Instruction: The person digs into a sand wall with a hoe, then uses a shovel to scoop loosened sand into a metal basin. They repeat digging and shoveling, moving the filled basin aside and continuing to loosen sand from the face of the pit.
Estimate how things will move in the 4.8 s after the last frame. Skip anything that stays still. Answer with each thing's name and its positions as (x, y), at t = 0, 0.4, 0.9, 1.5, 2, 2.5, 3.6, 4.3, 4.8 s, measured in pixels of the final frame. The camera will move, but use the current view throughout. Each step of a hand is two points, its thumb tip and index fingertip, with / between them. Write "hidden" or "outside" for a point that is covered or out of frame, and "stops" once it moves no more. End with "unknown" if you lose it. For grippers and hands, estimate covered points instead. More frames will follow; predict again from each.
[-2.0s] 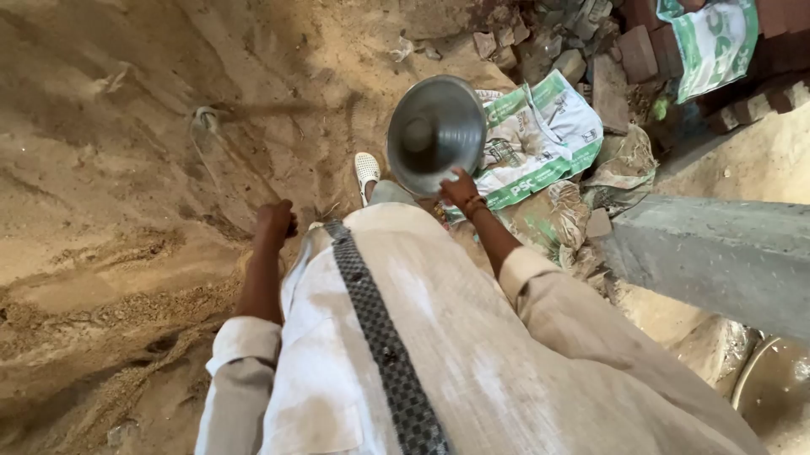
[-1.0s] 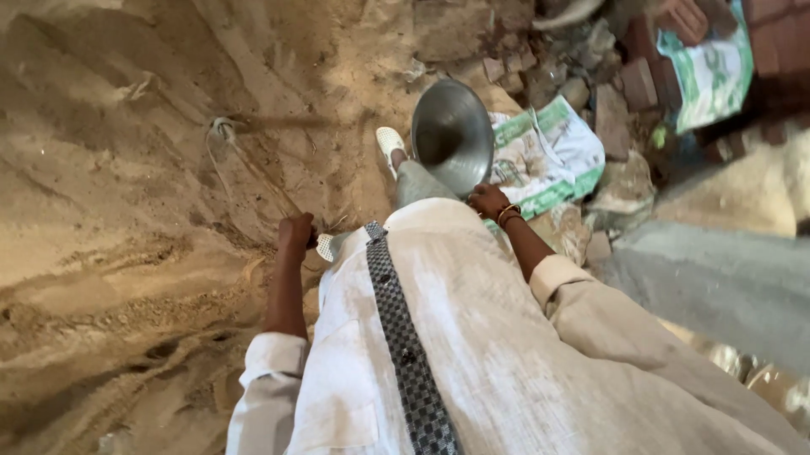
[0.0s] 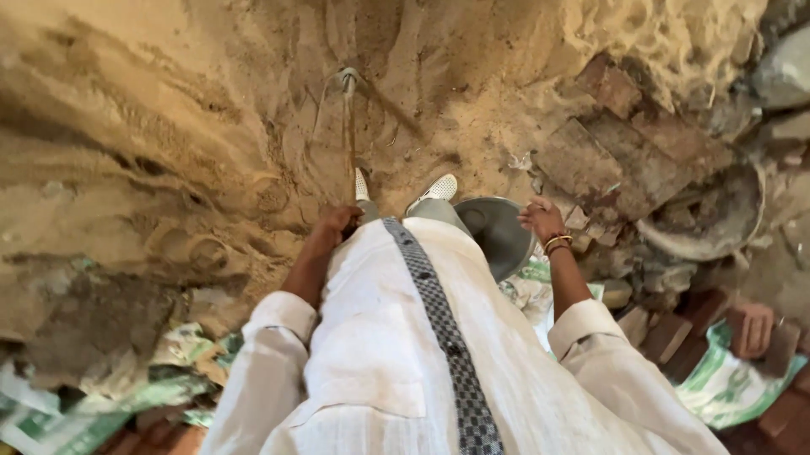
wooden-handled hoe with metal blade: (349, 139) (352, 108) (415, 137) (410, 217) (436, 240) (440, 232) (448, 100) (432, 91) (445, 187)
left hand: (359, 208)/(361, 211) (366, 152)/(365, 163) (390, 190)/(388, 198) (228, 149)/(246, 144) (273, 160)/(287, 152) (270, 169)/(287, 158) (399, 199)/(392, 199) (451, 140)/(444, 146) (381, 191)/(362, 193)
right hand: (529, 205)/(529, 198) (471, 257)/(472, 251) (449, 184)/(438, 181) (472, 223)/(460, 231) (500, 249)/(488, 258) (498, 235)/(491, 247) (394, 160)/(395, 174) (426, 116)/(419, 125) (503, 174)/(500, 178)

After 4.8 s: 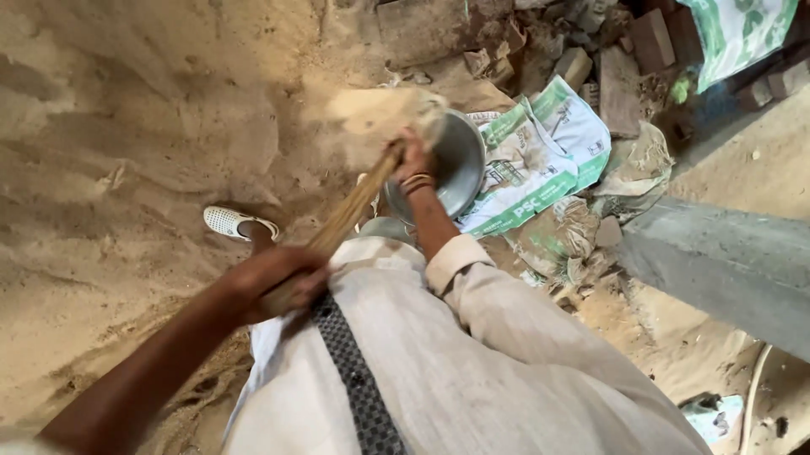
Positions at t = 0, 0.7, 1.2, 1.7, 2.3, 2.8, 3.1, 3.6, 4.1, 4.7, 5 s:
wooden-handled hoe with metal blade: (364, 192) (445, 195) (415, 188) (424, 72) (329, 178) (317, 156) (351, 155) (367, 189) (426, 209) (411, 196) (406, 121)
left hand: (322, 259)/(313, 275) (305, 272)/(308, 254) (276, 296)/(271, 277) (377, 223)/(366, 207) (370, 272)/(366, 276) (359, 182)/(360, 189) (366, 203)/(358, 214) (229, 306)/(236, 292) (267, 275)/(265, 264) (262, 285)/(258, 270) (296, 274)/(291, 258)
right hand: (394, 127)/(395, 132) (474, 160)/(474, 175) (430, 151)/(435, 164) (422, 25)/(427, 40) (335, 249)/(338, 257) (321, 176)/(325, 189) (355, 118)/(351, 134) (413, 138)/(412, 150) (462, 173)/(460, 187) (438, 157)/(442, 169) (426, 70)/(430, 83)

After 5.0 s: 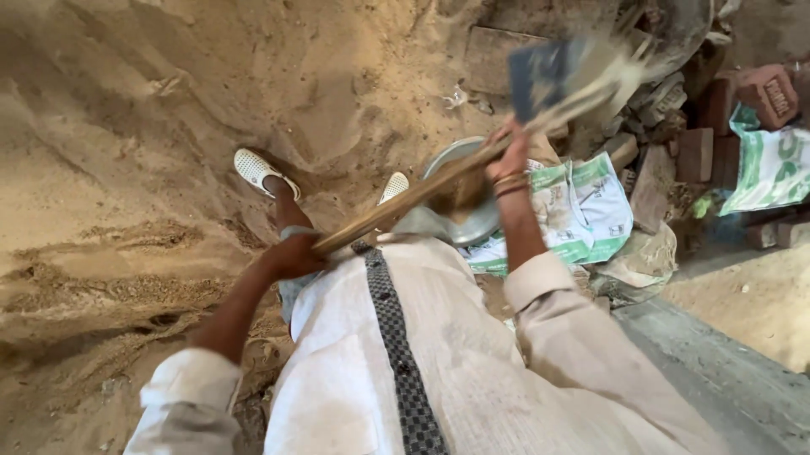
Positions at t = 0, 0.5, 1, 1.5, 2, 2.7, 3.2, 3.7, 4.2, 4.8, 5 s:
wooden-handled hoe with metal blade: (478, 158) (479, 102) (385, 168) (418, 151) (467, 173) (482, 198) (491, 196) (467, 201) (408, 190) (215, 116) (163, 104)
left hand: (329, 264)/(327, 247) (444, 202)/(439, 186) (398, 252)/(399, 249) (444, 194)/(445, 200) (417, 245)/(410, 240) (455, 190)/(452, 187) (456, 190)/(452, 186) (408, 202)/(405, 196) (343, 203)/(335, 202) (93, 162)/(79, 158) outside/(1, 139)
right hand: (510, 118)/(510, 131) (432, 195)/(436, 198) (374, 226)/(370, 228) (415, 158)/(411, 172) (509, 127)/(499, 139) (521, 193)/(519, 201) (536, 188)/(536, 197) (517, 180)/(519, 188) (427, 126)/(428, 134) (313, 57)/(314, 66) (265, 32)/(269, 41)

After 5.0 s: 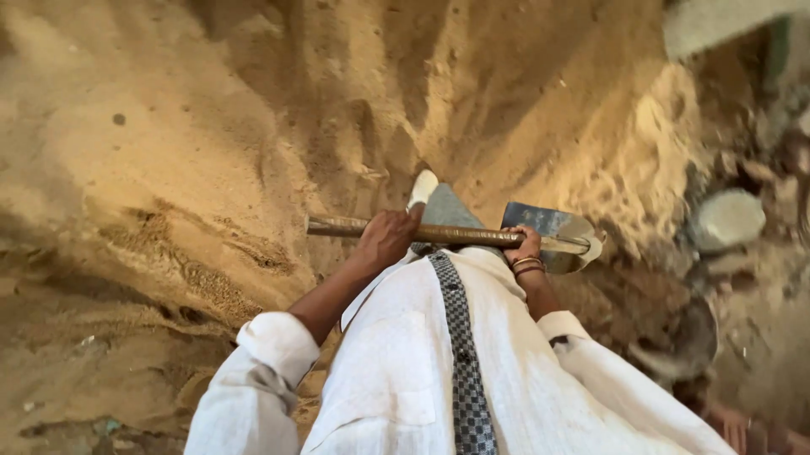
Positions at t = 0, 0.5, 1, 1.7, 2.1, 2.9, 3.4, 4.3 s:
wooden-handled hoe with metal blade: (466, 236) (470, 175) outside (349, 126) (362, 128) (460, 116) (504, 141) (227, 189)
left hand: (408, 227)/(412, 220) (395, 202)/(388, 202) (373, 105)/(370, 98) (354, 203)/(351, 210) (361, 186)/(358, 195) (472, 131)/(471, 130) (468, 170)/(460, 173) (116, 280)/(124, 267)
right hand: (522, 223)/(522, 228) (515, 146)/(515, 154) outside (328, 180)/(326, 187) (369, 163)/(364, 168) (533, 169)/(524, 168) (583, 103)/(558, 102) (312, 96)/(315, 103)

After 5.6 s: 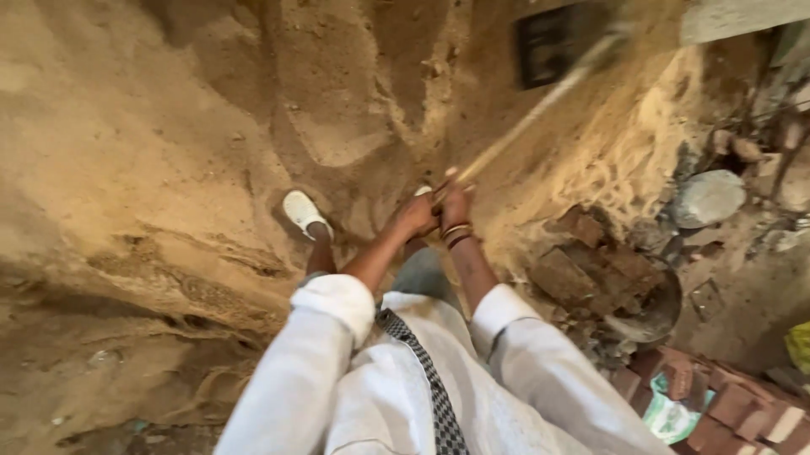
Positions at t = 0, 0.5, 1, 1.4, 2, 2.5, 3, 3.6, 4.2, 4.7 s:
wooden-handled hoe with metal blade: (525, 123) (381, 167) (367, 163) (406, 136) (437, 134) (22, 166) (256, 177) (417, 212) (569, 29) (436, 86)
left hand: (439, 219)/(429, 207) (372, 252)/(370, 257) (367, 208)/(366, 216) (420, 164)/(419, 170) (320, 226)/(321, 204) outside (123, 275)/(131, 269) (303, 252)/(297, 242) (481, 139)/(470, 124) (426, 188)/(423, 193)
right hand: (456, 168)/(448, 177) (354, 212)/(352, 223) (351, 189)/(353, 205) (417, 130)/(399, 139) (525, 66)/(511, 79) (167, 51)/(166, 68) (335, 96)/(337, 109) (503, 173)/(496, 183) outside (412, 153)/(412, 160)

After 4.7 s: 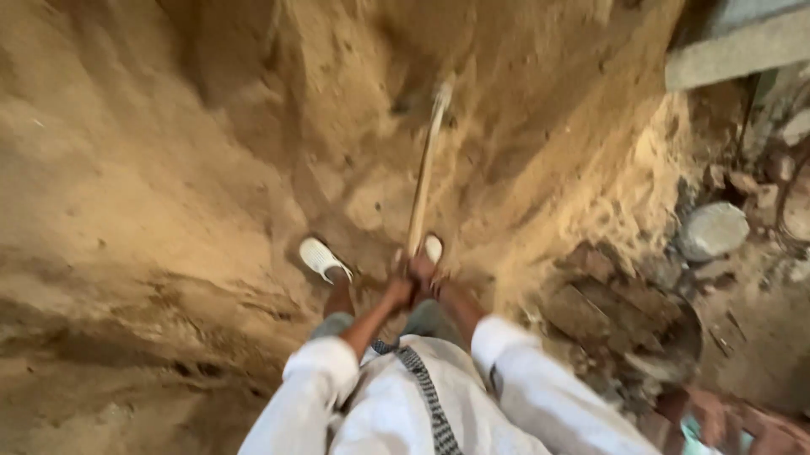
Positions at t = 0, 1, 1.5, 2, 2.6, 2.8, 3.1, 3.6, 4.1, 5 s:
wooden-handled hoe with metal blade: (425, 174) (386, 221) (466, 239) (358, 239) (124, 311) (218, 317) (340, 297) (392, 305) (586, 186) (391, 250)
left hand: (419, 268)/(416, 272) (398, 267)/(397, 274) (463, 279)/(461, 289) (218, 376)/(223, 339) (97, 359)/(101, 346) (190, 352)/(194, 335) (235, 357)/(232, 345) (273, 346)/(265, 338) (440, 289)/(432, 271) (382, 335)/(381, 333)
right hand: (403, 240)/(403, 245) (384, 245)/(380, 254) (480, 196)/(475, 203) (446, 138)/(438, 155) (143, 197)/(158, 203) (264, 208)/(270, 211) (437, 236)/(434, 250) (487, 258)/(483, 269) (617, 148)/(607, 158) (363, 300)/(361, 310)

